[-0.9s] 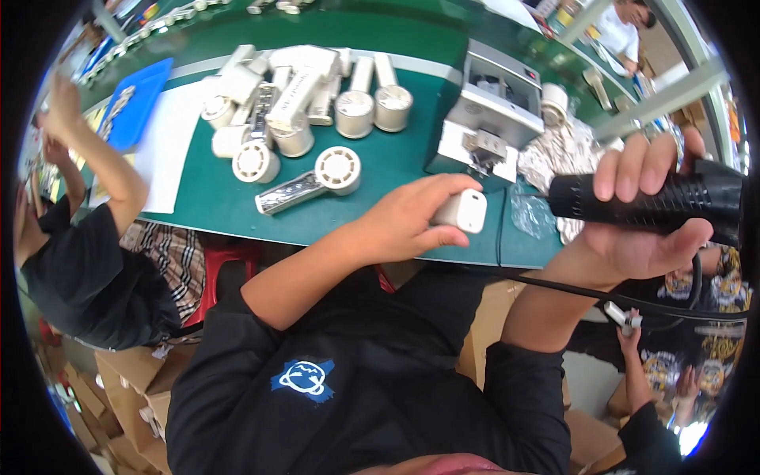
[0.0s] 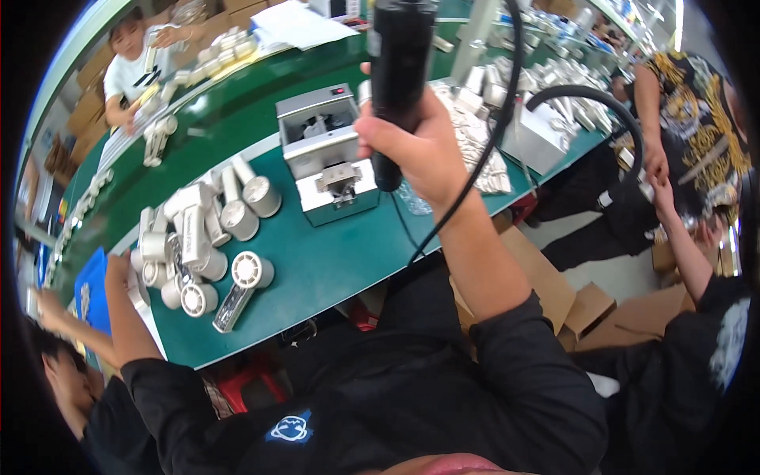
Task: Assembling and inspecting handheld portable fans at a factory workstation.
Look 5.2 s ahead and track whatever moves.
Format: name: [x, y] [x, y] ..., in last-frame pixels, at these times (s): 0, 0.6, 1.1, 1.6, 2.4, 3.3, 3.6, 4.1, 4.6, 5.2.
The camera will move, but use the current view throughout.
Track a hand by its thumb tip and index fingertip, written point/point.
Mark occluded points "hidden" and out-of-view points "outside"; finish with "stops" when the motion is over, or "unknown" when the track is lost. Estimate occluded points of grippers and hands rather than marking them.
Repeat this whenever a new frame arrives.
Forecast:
black electric screwdriver: [397, 83] [331, 70] [262, 102] stops
left hand: [102, 251]/[120, 252] [168, 279]/[183, 283] [320, 268]/[309, 285] [330, 272]/[322, 281] stops
right hand: [357, 129]/[366, 74] [334, 154]/[343, 115] [427, 180]/[430, 176] [415, 190]/[417, 187] [420, 165]/[428, 164] [411, 171]/[405, 169] [411, 170]/[406, 169] [411, 168]/[414, 167] [414, 169]/[415, 165] [408, 170]/[408, 166]

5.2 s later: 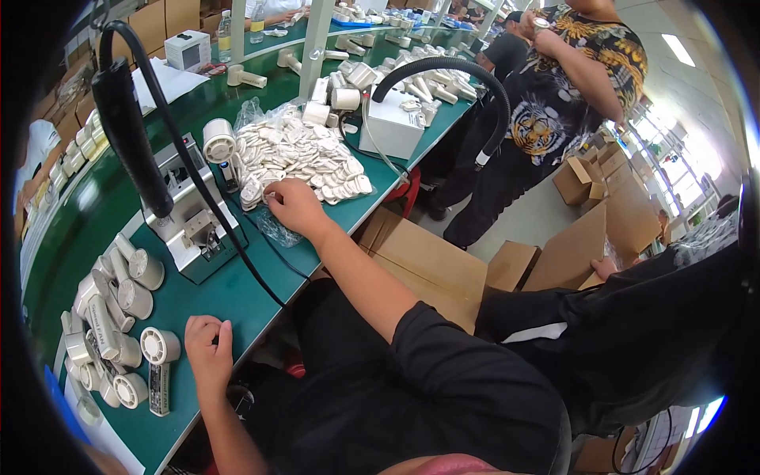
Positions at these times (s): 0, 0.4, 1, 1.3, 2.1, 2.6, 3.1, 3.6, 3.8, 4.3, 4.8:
closed cardboard box: [427, 267] [427, 267] [427, 267] [427, 267] [427, 267] [403, 273] [402, 276] [399, 293] [400, 298] [397, 298] [406, 292]
right hand: [270, 200]/[269, 196] [272, 197]/[272, 199] [274, 199]/[274, 195] [274, 195]/[273, 189] [381, 243]/[386, 232] [394, 330]/[406, 306] [452, 314]/[471, 310] [440, 356]/[443, 364] [433, 366]/[440, 374] [424, 380]/[427, 387] [398, 360]/[390, 340]

